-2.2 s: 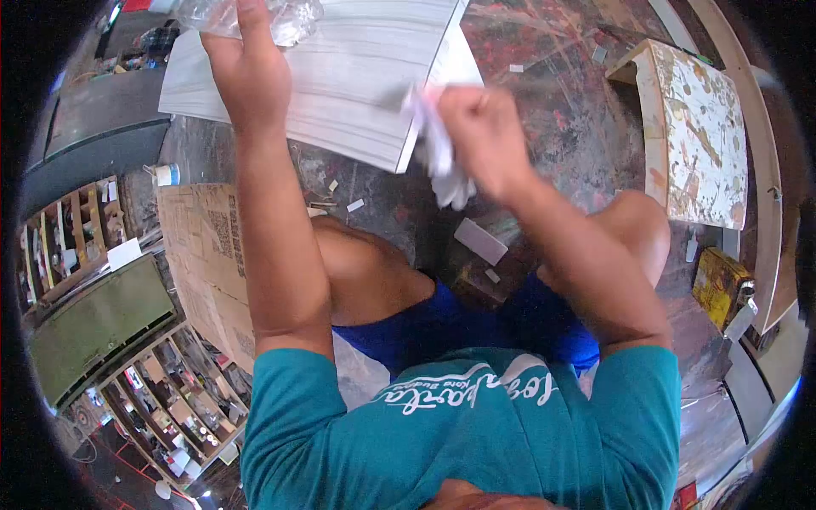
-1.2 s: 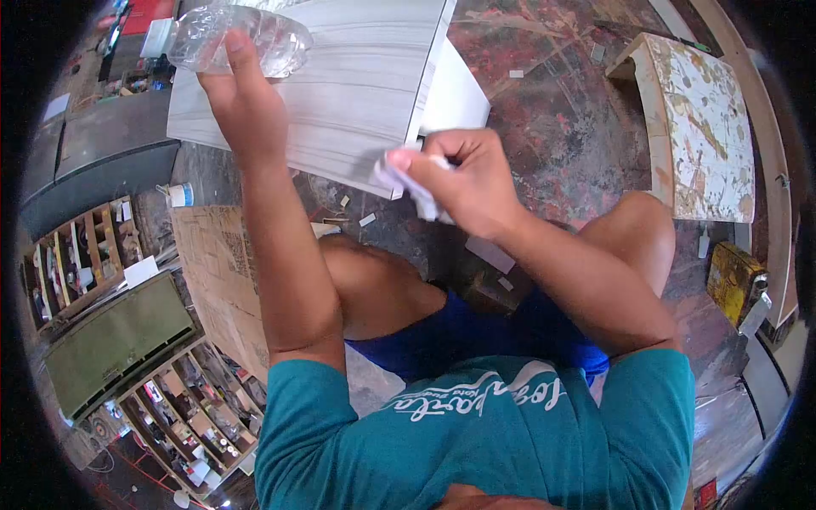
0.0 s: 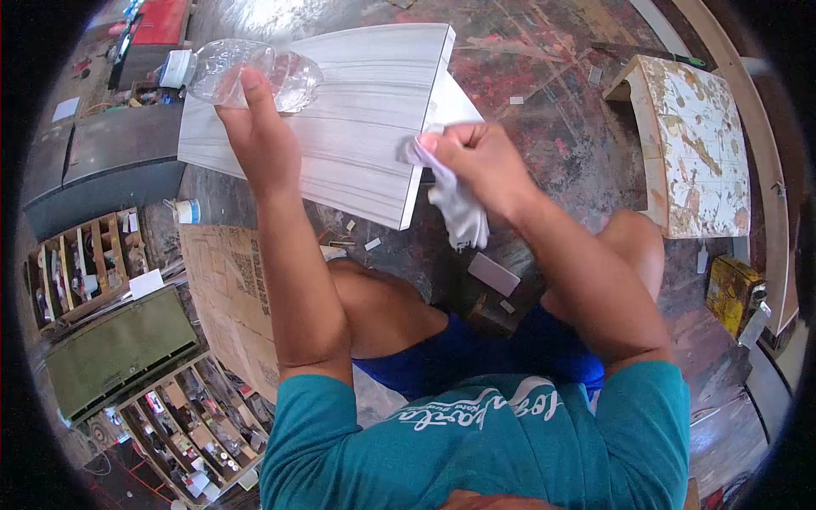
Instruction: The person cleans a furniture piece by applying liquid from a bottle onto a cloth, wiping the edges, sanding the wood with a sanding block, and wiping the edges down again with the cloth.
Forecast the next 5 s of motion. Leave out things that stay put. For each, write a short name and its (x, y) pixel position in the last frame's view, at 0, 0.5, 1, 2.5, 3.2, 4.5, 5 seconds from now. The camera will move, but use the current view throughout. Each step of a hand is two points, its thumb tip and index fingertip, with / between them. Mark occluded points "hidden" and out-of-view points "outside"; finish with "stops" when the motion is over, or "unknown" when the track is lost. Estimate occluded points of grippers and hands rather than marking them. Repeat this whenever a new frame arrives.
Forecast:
clear plastic bottle with blue cap: (249, 75) (242, 81) (234, 79) (217, 85) (190, 106) (190, 106) (239, 79)
white cloth rag: (451, 191) (413, 231) (423, 173) (462, 110) (453, 153) (464, 174) (465, 171)
left hand: (247, 70)/(238, 66) (246, 70)/(233, 63) (250, 67)/(236, 63) (255, 76)/(232, 66) outside (169, 440)/(100, 345) (285, 81)/(222, 75)
right hand: (412, 134)/(438, 176) (379, 203)/(416, 230) (390, 137)/(419, 145) (448, 29)/(421, 60) (432, 101)/(423, 127) (428, 130)/(433, 144) (444, 99)/(416, 126)

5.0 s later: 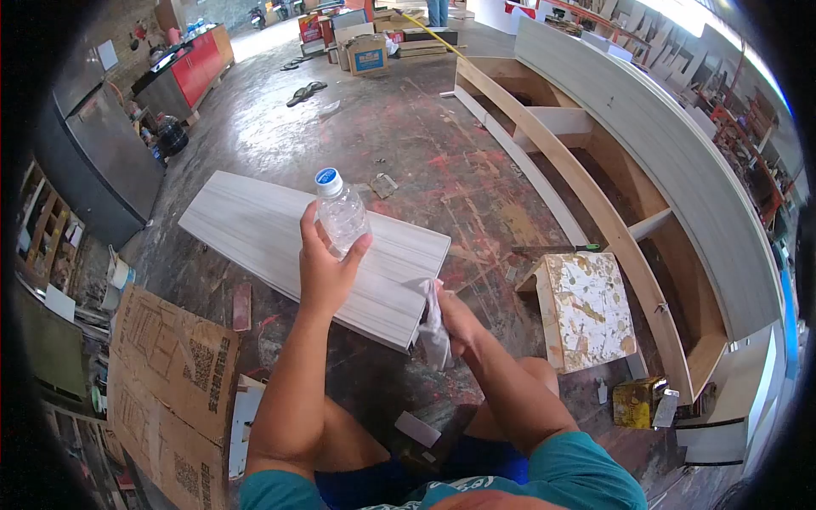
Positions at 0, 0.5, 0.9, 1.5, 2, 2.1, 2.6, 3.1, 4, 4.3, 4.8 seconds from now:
clear plastic bottle with blue cap: (342, 215) (345, 219) (346, 219) (345, 219) (345, 221) (344, 220) (344, 220) (347, 220) (378, 239) stops
white cloth rag: (433, 326) (435, 314) (437, 309) (426, 326) (445, 279) (445, 277) (450, 256) (439, 308) (438, 335) (446, 309) (435, 303)
left hand: (369, 236)/(321, 201) (368, 239)/(339, 212) (369, 239)/(338, 212) (369, 239)/(336, 215) (370, 239)/(336, 214) (367, 239)/(335, 213) (368, 241)/(336, 215) (370, 240)/(335, 214) (373, 266)/(359, 252) (426, 303)/(424, 285) (429, 286)/(412, 276)
right hand: (432, 280)/(407, 293) (425, 280)/(420, 293) (438, 263)/(415, 275) (415, 301)/(426, 310) (441, 235)/(444, 259) (446, 226)/(443, 251) (466, 220)/(446, 231) (441, 258)/(415, 271) (434, 329)/(450, 330) (450, 307)/(461, 309) (441, 302)/(448, 302)

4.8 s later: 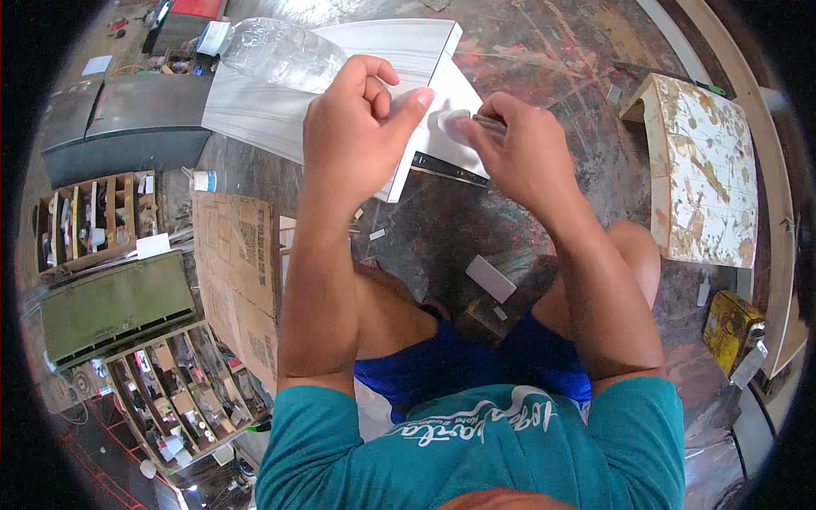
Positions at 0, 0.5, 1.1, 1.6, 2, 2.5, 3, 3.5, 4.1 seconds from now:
clear plastic bottle with blue cap: (278, 54) (278, 54) (278, 54) (278, 54) (278, 54) (278, 54) (278, 54) (293, 76) (293, 85)
white cloth rag: (459, 125) (457, 82) (434, 119) (421, 132) (435, 85) (451, 49) (424, 152) (433, 158) (421, 146)
left hand: (424, 101)/(392, 91) (398, 102)/(379, 91) (394, 103)/(375, 96) (394, 102)/(375, 97) (395, 103)/(373, 99) (396, 102)/(373, 100) (275, 96)/(240, 102) (320, 68)/(279, 53) (318, 68)/(287, 60)
right hand: (464, 123)/(484, 122) (453, 77)/(453, 62) (435, 135)/(434, 119) (426, 159)/(414, 138) (447, 121)/(415, 83) (458, 79)/(431, 49) (430, 186)/(402, 151) (424, 194)/(403, 147) (418, 213)/(407, 148)

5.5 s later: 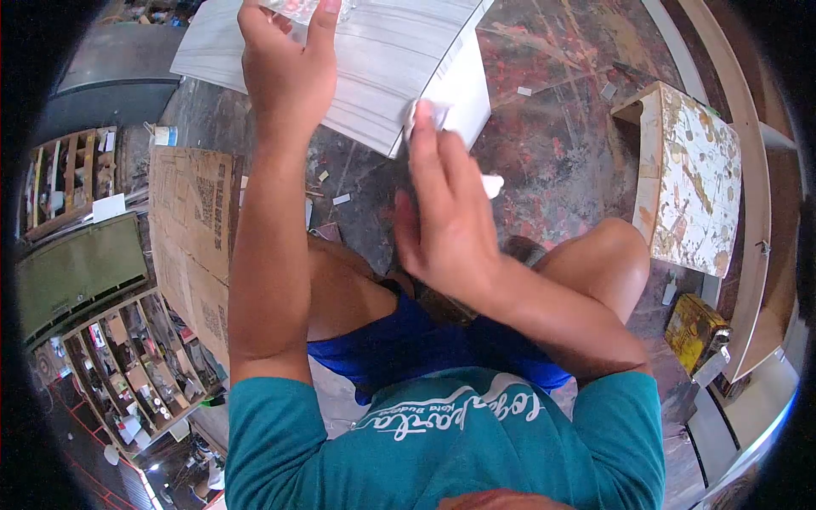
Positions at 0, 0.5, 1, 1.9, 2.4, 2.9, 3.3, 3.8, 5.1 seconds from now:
white cloth rag: (433, 117) (439, 108) (435, 119) (441, 102) (429, 129) (425, 125) (409, 115) (427, 96) (422, 104)
left hand: outside outside (325, 1)/outside (327, 1)/outside (323, 3)/outside (323, 4)/(259, 1) (321, 6)/outside (322, 7)/outside (318, 14)/(256, 6)
right hand: (419, 196)/(429, 103) (425, 180)/(433, 92) (421, 198)/(424, 106) (422, 190)/(439, 94) (408, 199)/(416, 114) (433, 112)/(443, 109) (413, 125)/(428, 123) (427, 109)/(442, 112) (419, 112)/(434, 109)

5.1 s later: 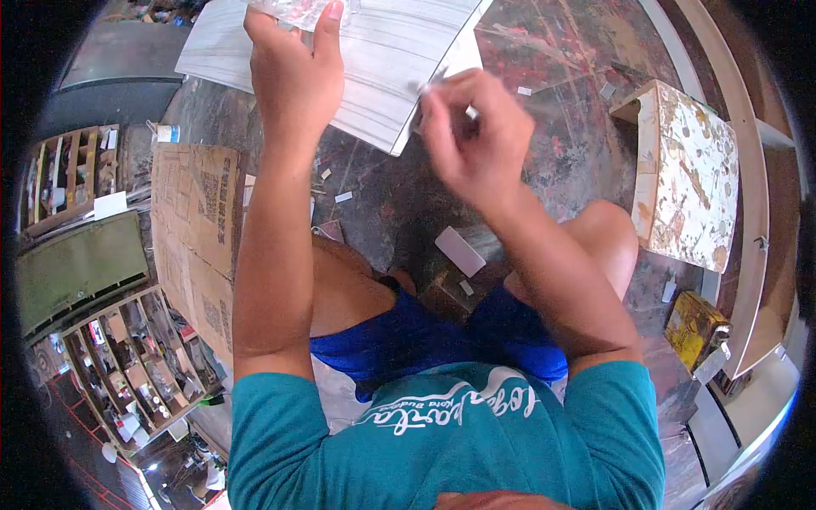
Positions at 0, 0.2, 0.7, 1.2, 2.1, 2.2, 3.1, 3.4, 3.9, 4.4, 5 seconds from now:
clear plastic bottle with blue cap: (301, 11) (302, 13) (306, 15) (266, 11) outside outside (350, 39) (377, 63) (370, 78) (381, 80) (246, 48)
white cloth rag: (427, 96) (407, 118) (421, 109) (501, 76) (427, 215) (396, 223) (510, 126) (502, 122) (487, 122) (482, 136) (507, 62)
white drawer with grey wood-grain front: (363, 57) (363, 57) (363, 57) (363, 57) outside (433, 5) (405, 30) stops
left hand: (328, 10)/(269, 1) (328, 8)/(271, 0) (334, 2)/outside (323, 11)/(260, 18) (323, 26)/outside (326, 26)/outside (342, 76)/(308, 8) (332, 108)/(356, 27) (327, 104)/(350, 43) (334, 106)/(360, 49) (266, 79)/(232, 59)
right hand: (424, 103)/(438, 99) (415, 117)/(427, 116) (426, 121)/(438, 121) (510, 2)/outside (383, 200)/(421, 189) (363, 220)/(396, 207) (529, 87)/(519, 74) (517, 89)/(514, 74) (510, 81)/(503, 73) (497, 88)/(487, 74) (506, 35)/(505, 1)

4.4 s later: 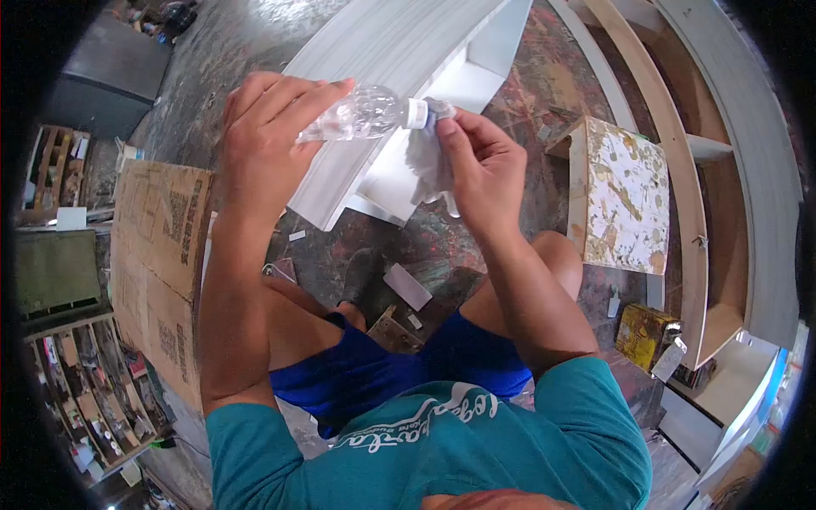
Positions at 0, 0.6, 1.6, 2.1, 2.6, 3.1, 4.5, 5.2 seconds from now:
clear plastic bottle with blue cap: (357, 113) (258, 69) (139, 249) stops
white cloth rag: (431, 159) (452, 102) (361, 166) (338, 203) (364, 136) (469, 23) (390, 115) outside
left hand: (320, 129)/(351, 85) (274, 97)/(245, 76) (121, 237)/(109, 261) (224, 90)/(184, 69) outside (389, 3)/outside (387, 4)/outside (312, 56)/(293, 20)
right hand: (444, 121)/(437, 112) (453, 82)/(455, 56) (387, 175)/(352, 168) (359, 233)/(325, 229) (383, 186)/(359, 142) (451, 88)/(477, 33) (400, 178)/(390, 111) (431, 18)/(508, 2)

